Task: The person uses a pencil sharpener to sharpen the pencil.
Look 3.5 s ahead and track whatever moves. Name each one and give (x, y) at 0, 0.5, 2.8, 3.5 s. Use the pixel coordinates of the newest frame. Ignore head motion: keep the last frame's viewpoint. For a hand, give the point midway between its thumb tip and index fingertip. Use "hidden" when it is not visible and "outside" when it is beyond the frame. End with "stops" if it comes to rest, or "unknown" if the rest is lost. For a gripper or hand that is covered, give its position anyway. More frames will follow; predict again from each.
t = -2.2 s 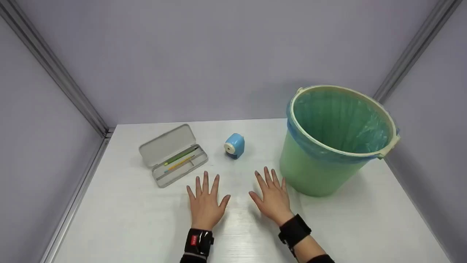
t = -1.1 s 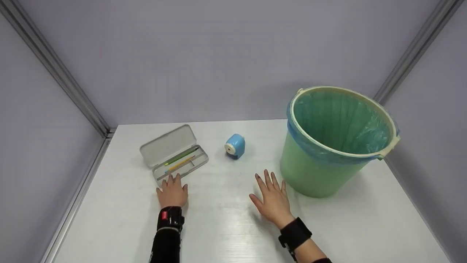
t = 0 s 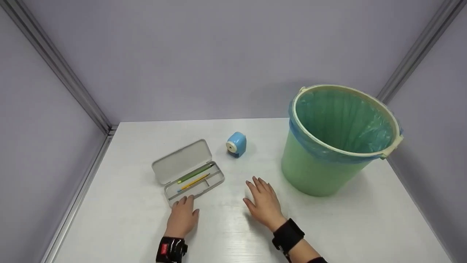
gray hinged pencil case: (188, 173) (209, 177) (242, 182) hidden
yellow pencil with blue end: (194, 183) (213, 190) (247, 194) hidden
left hand: (196, 201) (211, 209) (237, 194) unknown
right hand: (247, 189) (243, 195) (259, 208) unknown

